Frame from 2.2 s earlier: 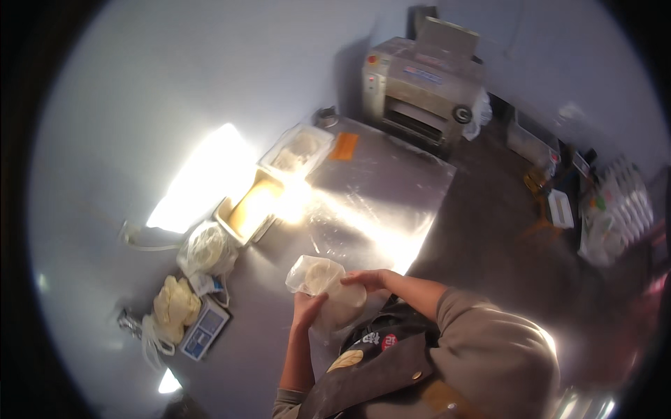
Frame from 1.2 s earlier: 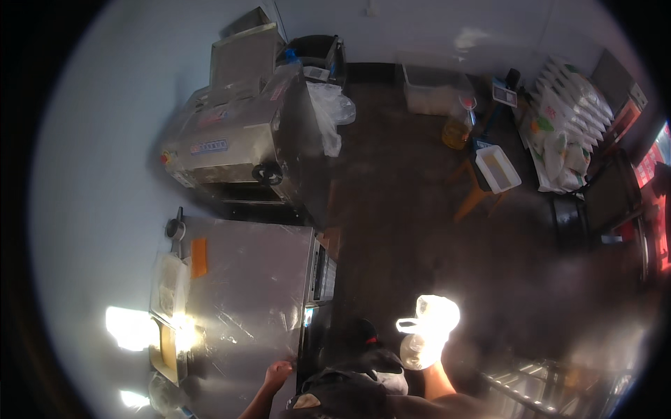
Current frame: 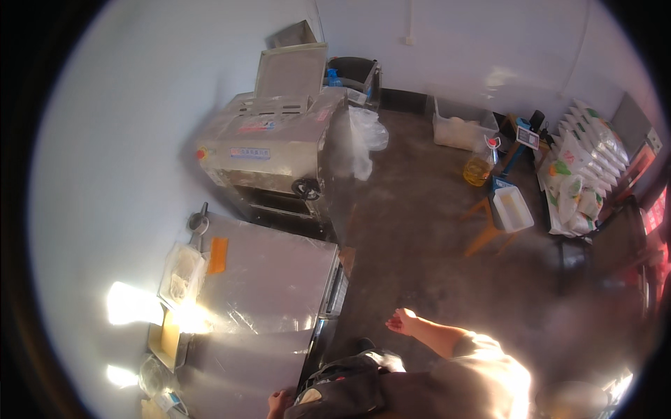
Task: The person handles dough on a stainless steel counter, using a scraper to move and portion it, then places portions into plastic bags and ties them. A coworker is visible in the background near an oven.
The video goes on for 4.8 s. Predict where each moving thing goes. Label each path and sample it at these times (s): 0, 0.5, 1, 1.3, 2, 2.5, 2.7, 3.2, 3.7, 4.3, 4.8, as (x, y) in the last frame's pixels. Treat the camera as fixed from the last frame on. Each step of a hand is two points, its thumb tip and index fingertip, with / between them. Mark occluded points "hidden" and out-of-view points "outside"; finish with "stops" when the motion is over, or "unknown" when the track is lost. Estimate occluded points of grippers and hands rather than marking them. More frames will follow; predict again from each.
large lump of dough: (152, 412) (152, 412) (152, 412) (152, 412) (159, 415) (161, 415) (158, 416) outside outside outside (195, 410)
left hand: (287, 390)/(287, 390) (282, 412)/(285, 411) outside outside outside outside outside outside outside outside outside
right hand: (396, 309)/(392, 315) (317, 346)/(315, 345) (252, 393)/(251, 392) (189, 404)/(189, 401) (153, 400)/(162, 400) (151, 403)/(161, 402) (149, 404)/(159, 403) (149, 414)/(152, 409) (146, 398)/(150, 406) (143, 405)/(146, 413) (197, 390)/(201, 390)

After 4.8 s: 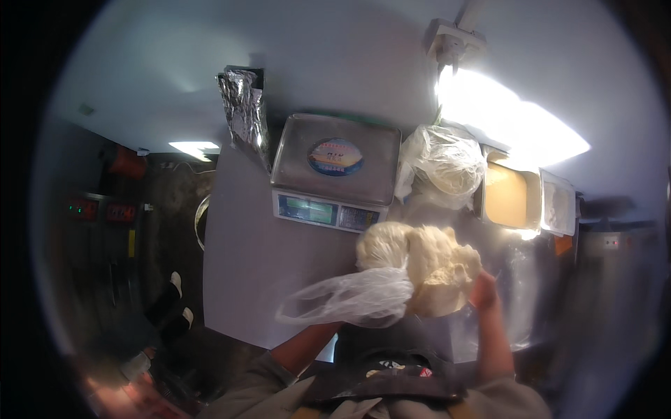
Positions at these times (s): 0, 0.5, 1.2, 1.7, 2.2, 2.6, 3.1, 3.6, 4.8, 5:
large lump of dough: (440, 270) (442, 278) (444, 277) (443, 278) (444, 279) (444, 278) (445, 280) (442, 277) (448, 282) (448, 282)
white handled plastic bag of dough: (380, 274) (406, 312) stops
small white and blue packet: (402, 186) (402, 186) (412, 239) (236, 206) (252, 158) (253, 165) stops
silver foil bag: (244, 111) (244, 111) (244, 111) (244, 111) (244, 111) (244, 111) (250, 105) (242, 115) (379, 394) (343, 381)
left hand: (382, 304)/(390, 286) (400, 232)/(395, 226) (391, 225)/(385, 227) (232, 196)/(227, 199) (251, 164)/(250, 166) (263, 226)/(261, 222) (259, 97)/(265, 81) (216, 126)/(216, 117) (338, 415)/(346, 416) (298, 392)/(301, 393)
right hand: (472, 269)/(461, 262) (469, 288)/(475, 282) (466, 282)/(472, 276) (466, 281)/(471, 273) (468, 282)/(473, 274) (467, 281)/(472, 273) (470, 280)/(471, 273) (465, 277)/(470, 270) (420, 403)/(413, 405) (397, 393)/(392, 392)

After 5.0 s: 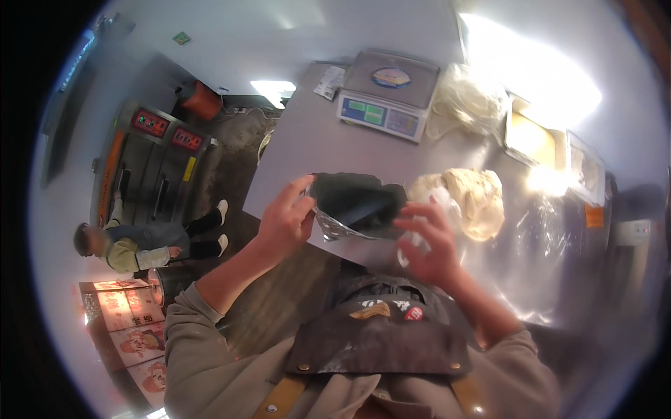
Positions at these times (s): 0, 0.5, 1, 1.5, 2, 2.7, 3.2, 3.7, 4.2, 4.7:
small white and blue packet: (329, 82) (329, 82) (340, 89) (289, 74) (311, 133) hidden hidden hidden hidden hidden
silver foil bag: (356, 207) (293, 149) (283, 141) (286, 137) (296, 144) (343, 164) (363, 173) (357, 169) (349, 167) (343, 200)
light green string: hidden hidden hidden (328, 78) (328, 78) (328, 78) (350, 92) (325, 135) (314, 159) (314, 159)
left hand: (309, 208)/(313, 202) (264, 181)/(262, 173) (261, 174)/(257, 162) (272, 173)/(269, 160) (293, 179)/(287, 174) (293, 155)/(289, 145) (351, 106)/(345, 107) (321, 148)/(318, 149) (327, 187)/(325, 153) (356, 198)/(361, 188)
right hand: (406, 235)/(401, 222) (344, 79)/(348, 73) (345, 82)/(349, 84) (299, 68)/(302, 73) (316, 132)/(320, 134) (366, 177)/(385, 168) (347, 199)/(359, 197) (358, 194)/(363, 192) (366, 195)/(370, 184) (359, 185)/(357, 170)

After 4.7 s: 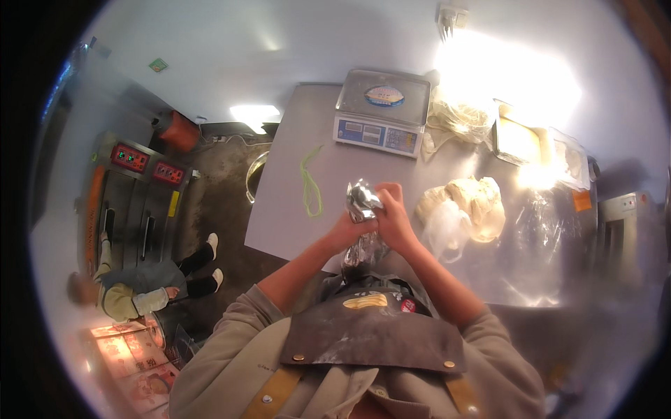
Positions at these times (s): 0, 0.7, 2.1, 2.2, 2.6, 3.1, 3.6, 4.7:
silver foil bag: (363, 225) (289, 242) (321, 158) (337, 180) (346, 218) (380, 164) (376, 165) (380, 150)
light green string: (311, 184) (311, 184) (332, 187) (333, 184) (371, 162) (362, 176) (364, 185) (346, 189)
left hand: (375, 222)/(376, 210) (283, 225)/(287, 236) (302, 123)/(301, 146) (307, 131)/(304, 159) (331, 156)/(330, 175) (348, 132)/(371, 141) (363, 134)/(388, 136) (321, 118)/(341, 125)
right hand: (377, 208)/(374, 194) (328, 200)/(330, 194) (329, 223)/(326, 223) (339, 212)/(334, 213) (421, 173)/(416, 175) (373, 216)/(368, 215) (364, 226)/(361, 226) (365, 222)/(365, 228)

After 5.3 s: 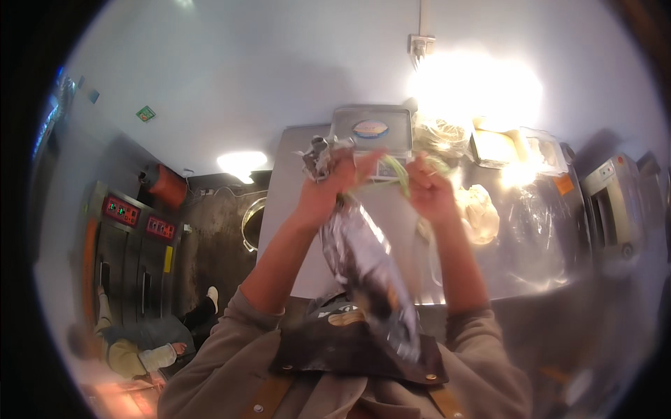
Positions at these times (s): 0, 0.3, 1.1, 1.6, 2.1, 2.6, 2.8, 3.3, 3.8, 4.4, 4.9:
silver foil bag: (362, 251) (360, 184) (358, 198) (352, 232) (330, 226) (322, 244) (329, 238) (342, 253) (364, 261) (358, 265) (366, 261)
light green string: (388, 171) (384, 188) (372, 231) (359, 241) (333, 224) (338, 236) (338, 220) (351, 226) (358, 237) (360, 244) (365, 243)
left hand: (353, 168)/(357, 178) (353, 161)/(359, 152) (346, 178)/(355, 178) (353, 236)/(351, 237) (332, 240)/(329, 241) (333, 224)/(331, 232) (326, 215)/(336, 218) (355, 239)/(355, 237) (365, 243)/(369, 249) (364, 243)/(368, 252) (367, 253)/(360, 252)
right hand: (429, 167)/(424, 169) (398, 184)/(399, 185) (376, 230)/(373, 230) (347, 245)/(362, 227) (332, 230)/(344, 230) (333, 240)/(335, 239) (338, 232)/(343, 236) (351, 226)/(349, 228) (335, 204)/(331, 212) (370, 245)/(376, 250) (375, 255)/(377, 254)

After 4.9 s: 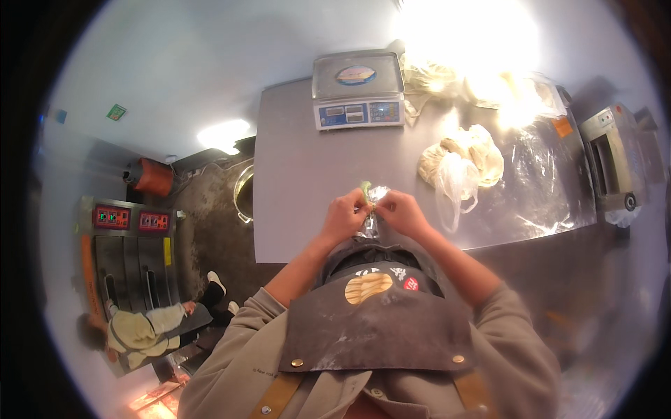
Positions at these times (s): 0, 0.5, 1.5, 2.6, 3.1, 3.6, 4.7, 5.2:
silver foil bag: (370, 215) (365, 218) (375, 220) (366, 223) (339, 259) (383, 300) (424, 276) (472, 279)
light green string: (367, 196) (364, 193) (367, 195) (369, 205) (327, 240) (393, 290) (430, 255) (456, 264)
stainless steel fridge door: hidden hidden hidden hidden hidden (496, 256) (498, 266) (529, 288)
left hand: (371, 206)/(363, 206) (366, 204)/(368, 203) (369, 205)/(368, 204) (363, 219)/(363, 202) (326, 250)/(321, 242) (392, 303)/(393, 278) (428, 263)/(424, 254) (460, 268)/(456, 265)
right hand: (379, 207)/(380, 206) (375, 204)/(371, 200) (374, 202)/(377, 201) (375, 205)/(371, 213) (422, 269)/(417, 274) (420, 275)/(423, 267) (447, 330)/(447, 329) (485, 301)/(484, 290)

